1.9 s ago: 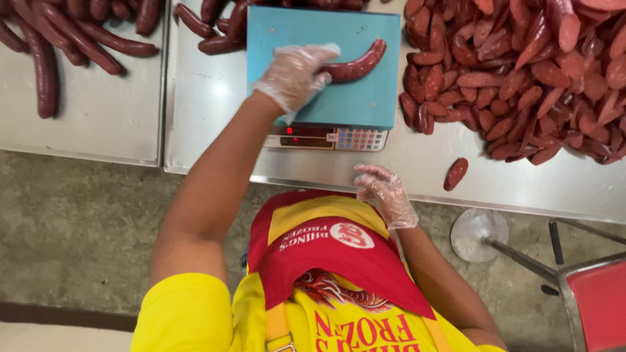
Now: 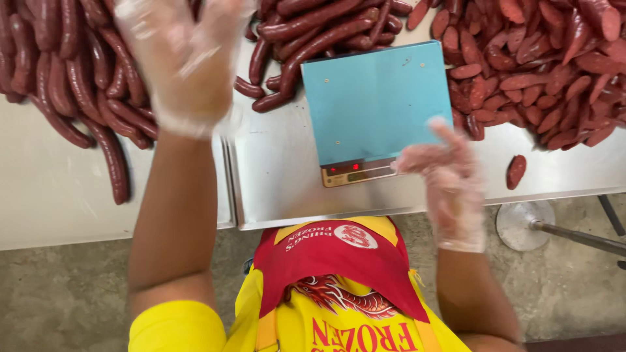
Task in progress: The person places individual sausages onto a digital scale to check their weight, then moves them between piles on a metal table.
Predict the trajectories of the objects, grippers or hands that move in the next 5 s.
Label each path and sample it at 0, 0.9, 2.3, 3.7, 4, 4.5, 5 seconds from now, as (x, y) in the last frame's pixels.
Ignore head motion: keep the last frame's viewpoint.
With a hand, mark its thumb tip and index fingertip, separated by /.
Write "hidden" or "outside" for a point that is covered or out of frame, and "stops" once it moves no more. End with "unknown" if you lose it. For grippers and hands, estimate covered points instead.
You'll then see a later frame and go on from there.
long red sausage: hidden hidden hidden (245, 2) (266, 68) (258, 62) (250, 54)
long red sausage: hidden hidden hidden (239, 18) (244, 45) (220, 42) (254, 79)
dark red sausage: (132, 117) hidden (176, 82) (189, 115) (189, 115) (189, 115) hidden
left hand: (221, 19)/outside (375, 227)/(318, 130) (181, 103)/(179, 83) (182, 36)/(151, 14) outside (165, 2)/outside (184, 98)/(139, 50)
right hand: (436, 171)/(436, 132) outside (284, 141)/(282, 136) (242, 40)/(244, 43) (265, 90)/(269, 90) (219, 53)/(235, 1) (243, 81)/(247, 81)

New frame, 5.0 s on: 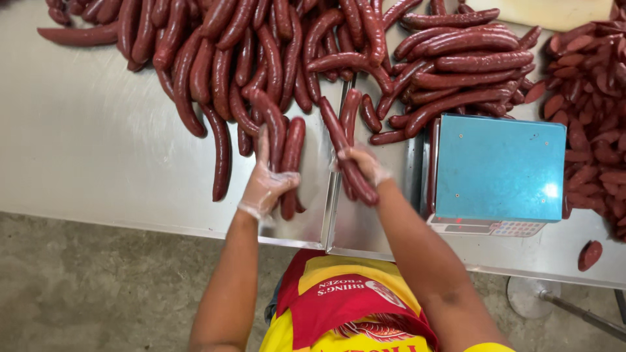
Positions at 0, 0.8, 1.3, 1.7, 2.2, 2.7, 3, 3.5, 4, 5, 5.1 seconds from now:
long red sausage: (274, 127) (522, 206) (538, 207) (541, 224) (578, 234) outside outside stops
curved red sausage: hidden (526, 207) outside outside outside (618, 261) (549, 228) (504, 195) (538, 108) stops
long red sausage: (348, 132) (516, 240) outside outside outside outside (590, 245) hidden hidden (587, 226) (561, 220)
long red sausage: (345, 154) (548, 243) outside outside outside outside outside outside outside (618, 235) (595, 231)
thick red sausage: (291, 164) (339, 217) stops
left hand: (301, 179)/(265, 122) (490, 223)/(491, 199) (506, 210)/(528, 187) (497, 205)/(505, 192) (496, 210)/(502, 188) (517, 126)/(548, 104) (546, 229)/(538, 192) (500, 201)/(519, 173) (502, 186)/(503, 163) (573, 217)/(569, 192) (570, 225)/(554, 200)
right hand: (338, 157)/(334, 152) (529, 254)/(509, 201) outside outside outside outside/(604, 258) (577, 269)/(557, 232) (607, 266)/(584, 242) (605, 265)/(585, 242) (588, 240)/(565, 209) (574, 236)/(551, 210)

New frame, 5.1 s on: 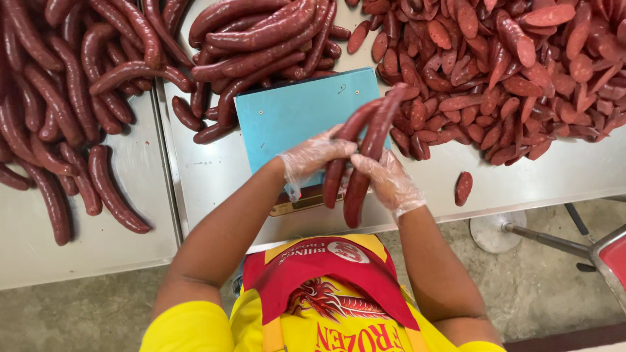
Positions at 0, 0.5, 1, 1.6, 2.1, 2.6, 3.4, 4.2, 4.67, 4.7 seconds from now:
long red sausage: (343, 145) (317, 137) (302, 140) (276, 17) outside outside hidden hidden hidden hidden
long red sausage: (372, 149) (425, 175) (431, 175) (407, 158) (315, 112) (295, 112) outside outside stops
thick red sausage: (110, 194) (110, 194) (110, 194) (110, 194) (110, 194) (110, 194) (67, 153) outside outside outside
slender dark red sausage: (55, 201) (55, 201) (55, 201) (55, 201) (55, 201) (55, 201) (55, 201) (55, 201) outside outside
left hand: (351, 148)/(357, 126) (314, 144)/(320, 106) (266, 121)/(249, 83) (288, 43)/(284, 16) (226, 102)/(214, 81) (186, 251)/(174, 244) (145, 168)/(112, 143) (81, 175)/(69, 168) (77, 167)/(60, 162) (77, 165)/(59, 160)
right hand: (359, 159)/(353, 138) (412, 177)/(407, 163) (420, 176)/(415, 161) (393, 161)/(397, 141) (315, 127)/(305, 97) (303, 56)/(289, 27) (199, 24)/outside (111, 46)/(109, 12) (118, 48)/outside (121, 48)/(151, 0)

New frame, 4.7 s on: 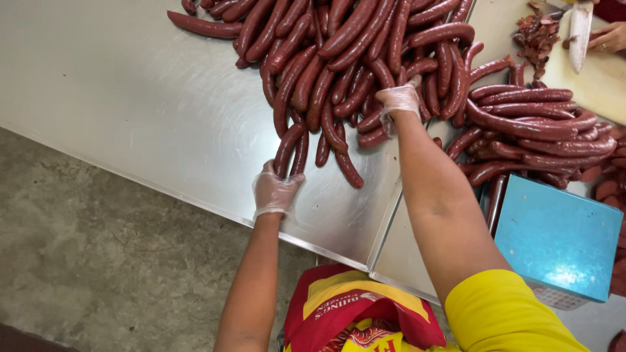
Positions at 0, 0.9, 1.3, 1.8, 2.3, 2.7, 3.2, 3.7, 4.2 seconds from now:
thick red sausage: (284, 156) (354, 220) (583, 263) outside (619, 259) (600, 253) outside (610, 280) (609, 282)
slender dark red sausage: (299, 161) (349, 230) (537, 262) (583, 280) (583, 280) (566, 255) hidden hidden hidden
curved red sausage: hidden (430, 196) outside outside outside outside outside outside outside
long curved red sausage: hidden (450, 208) outside outside outside outside outside outside outside
left hand: (298, 176)/(279, 160) (354, 244)/(345, 207) (512, 272)/(536, 226) (564, 263)/(556, 242) (570, 259)/(565, 240) (558, 245)/(554, 230) (585, 175)/outside (577, 252)/(569, 240) (615, 223)/(607, 216)
right hand: (378, 96)/(425, 75) (444, 212)/(431, 188) outside outside outside outside outside outside outside

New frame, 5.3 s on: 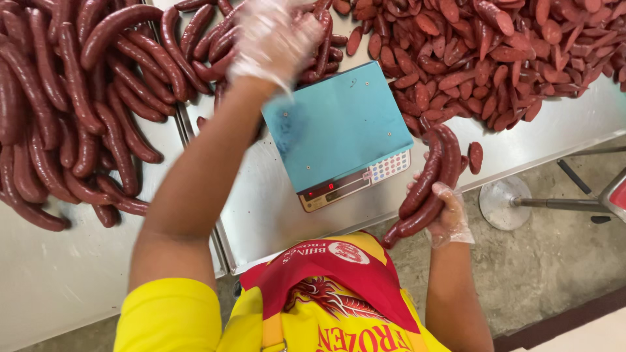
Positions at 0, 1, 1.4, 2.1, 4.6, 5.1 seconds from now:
curved red sausage: (428, 176) (340, 121) (336, 120) (323, 120) hidden hidden
long curved red sausage: (446, 183) (451, 174) (446, 172) (442, 176) (536, 141) (412, 110)
slender curved red sausage: hidden (427, 199) (421, 197) (418, 196) (506, 160) (430, 175)
left hand: (317, 24)/(304, 10) (323, 108)/(319, 88) (344, 129)/(338, 101) (272, 91)/(258, 76) (498, 20)/(512, 11) (421, 130)/(407, 107)
right hand: (436, 188)/(431, 159) (439, 173)/(443, 151) (436, 172)/(438, 151) (434, 174)/(437, 156) (534, 143)/(522, 129) (449, 145)/(441, 134)

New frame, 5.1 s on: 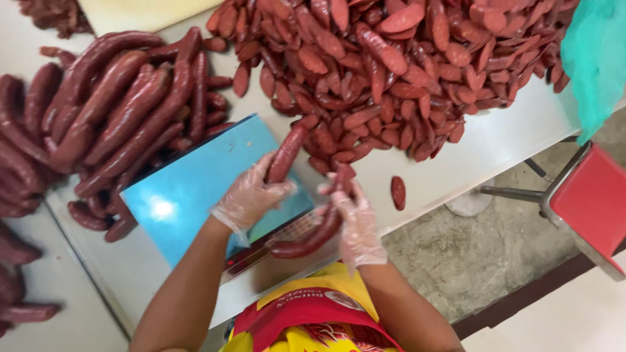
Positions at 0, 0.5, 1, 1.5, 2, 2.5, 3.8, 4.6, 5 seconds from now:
long curved red sausage: (279, 168) (217, 207) (198, 218) outside outside hidden hidden hidden hidden
slender curved red sausage: (323, 230) (345, 268) (311, 280) (274, 260) (193, 213) (204, 229) hidden hidden hidden
red sausage: hidden hidden hidden hidden hidden hidden hidden (31, 136) (56, 133)
left hand: (294, 189)/(287, 154) (171, 216)/(156, 185) (236, 197)/(228, 170) (192, 201)/(185, 170) (211, 225)/(207, 190) (113, 226)/(62, 212) (52, 277)/(55, 260) (14, 314)/(20, 297) (23, 178)/outside
right hand: (338, 194)/(336, 175) (367, 238)/(365, 224) (327, 247)/(326, 232) (293, 223)/(290, 206) (328, 216)/(345, 196) (385, 199)/(390, 186) (98, 243)/(96, 222) (6, 150)/(40, 129) (53, 154)/(62, 134)

